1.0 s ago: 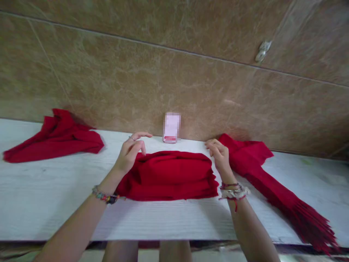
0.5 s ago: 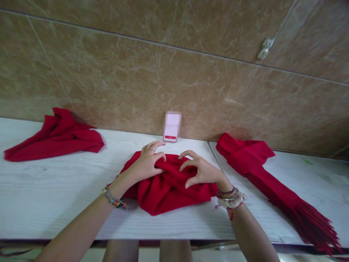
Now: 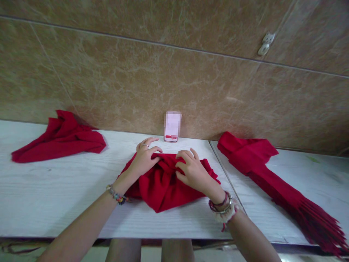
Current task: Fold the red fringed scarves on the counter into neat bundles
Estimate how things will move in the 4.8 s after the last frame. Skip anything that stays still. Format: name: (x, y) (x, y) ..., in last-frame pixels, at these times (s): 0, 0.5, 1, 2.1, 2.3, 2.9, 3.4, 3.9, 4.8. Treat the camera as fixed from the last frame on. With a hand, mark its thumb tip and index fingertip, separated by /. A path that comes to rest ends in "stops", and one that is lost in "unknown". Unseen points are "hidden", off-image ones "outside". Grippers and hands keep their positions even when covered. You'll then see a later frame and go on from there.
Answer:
red fringed scarf: (166, 182) (174, 179) (173, 179) (171, 176) (171, 175) (169, 169) (168, 175) stops
left hand: (159, 154)/(161, 154) (173, 169)/(171, 170) (170, 166)/(171, 167) (163, 154)/(162, 152) (162, 156)/(162, 157) (135, 135)/(134, 141) (158, 150)/(157, 151) (160, 153)/(162, 156) (151, 143)/(151, 147)
right hand: (176, 171)/(174, 170) (191, 151)/(188, 148) (188, 155)/(184, 157) (188, 155)/(186, 150) (187, 154)/(185, 155) (212, 142)/(211, 144) (193, 149)/(191, 142) (184, 154)/(182, 153) (193, 148)/(193, 141)

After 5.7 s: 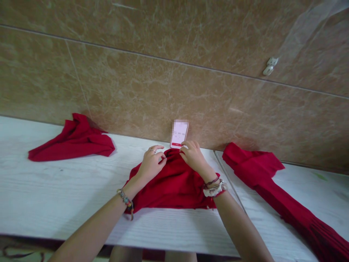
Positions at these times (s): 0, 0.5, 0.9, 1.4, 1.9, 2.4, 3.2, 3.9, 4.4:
left hand: (164, 157)/(165, 161) (150, 145)/(150, 149) (150, 144)/(149, 149) (158, 152)/(156, 157) (156, 161)/(159, 157) (154, 161)/(157, 156) (145, 170)/(151, 164) (155, 160)/(163, 160) (167, 186)/(175, 165)
right hand: (181, 152)/(178, 153) (218, 149)/(216, 151) (213, 152)/(211, 153) (191, 170)/(186, 171) (191, 161)/(189, 161) (180, 159)/(178, 158) (208, 151)/(208, 155) (171, 153)/(168, 154) (190, 185)/(189, 160)

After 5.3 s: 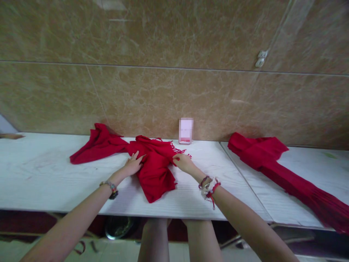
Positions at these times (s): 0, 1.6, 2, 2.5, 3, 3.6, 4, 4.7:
red fringed scarf: (155, 167) (131, 169) (128, 164) (134, 167) (134, 169) (135, 168) (135, 168) (134, 172)
left hand: (140, 164)/(143, 155) (135, 156)/(128, 150) (160, 160)/(157, 151) (162, 178)/(166, 165) (167, 180)/(171, 168) (183, 170)/(185, 160) (184, 171)/(185, 162) (183, 170)/(183, 160)
right hand: (174, 160)/(171, 160) (193, 156)/(193, 157) (182, 169)/(180, 159) (198, 180)/(192, 166) (213, 189)/(202, 184) (225, 177)/(218, 176) (243, 181)/(237, 182) (214, 197)/(208, 176)

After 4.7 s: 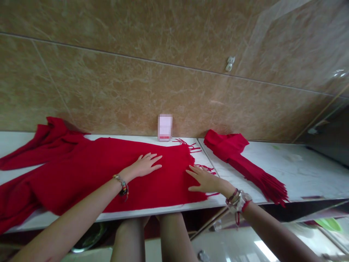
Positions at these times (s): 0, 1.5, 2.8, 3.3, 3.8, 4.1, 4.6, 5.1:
red fringed scarf: (104, 173) (119, 171) (118, 171) stops
right hand: (188, 189)/(185, 171) (196, 160)/(195, 160) (191, 156)/(188, 147) (196, 153)/(192, 147) (190, 156)/(188, 153) (187, 156)/(188, 153) (202, 152)/(200, 151) (194, 157)/(192, 155)

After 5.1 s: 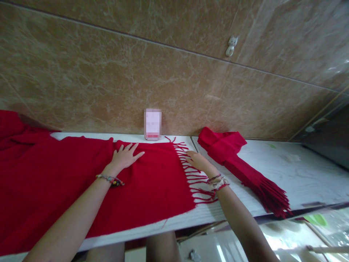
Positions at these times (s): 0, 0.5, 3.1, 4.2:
left hand: (143, 153)/(136, 143) (153, 163)/(151, 151) (145, 155)/(140, 147) (144, 155)/(140, 147)
right hand: (186, 159)/(183, 156) (177, 163)/(176, 153) (167, 150)/(170, 143) (167, 157)/(168, 147)

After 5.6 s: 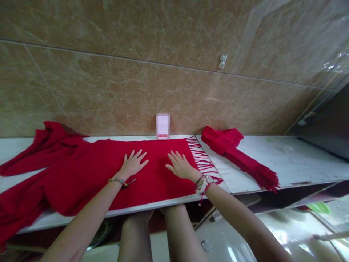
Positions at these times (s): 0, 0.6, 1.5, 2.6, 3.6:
right hand: (167, 166)/(169, 155) (204, 163)/(203, 155) (184, 175)/(184, 162) (176, 161)/(176, 155) (183, 148)/(185, 144)

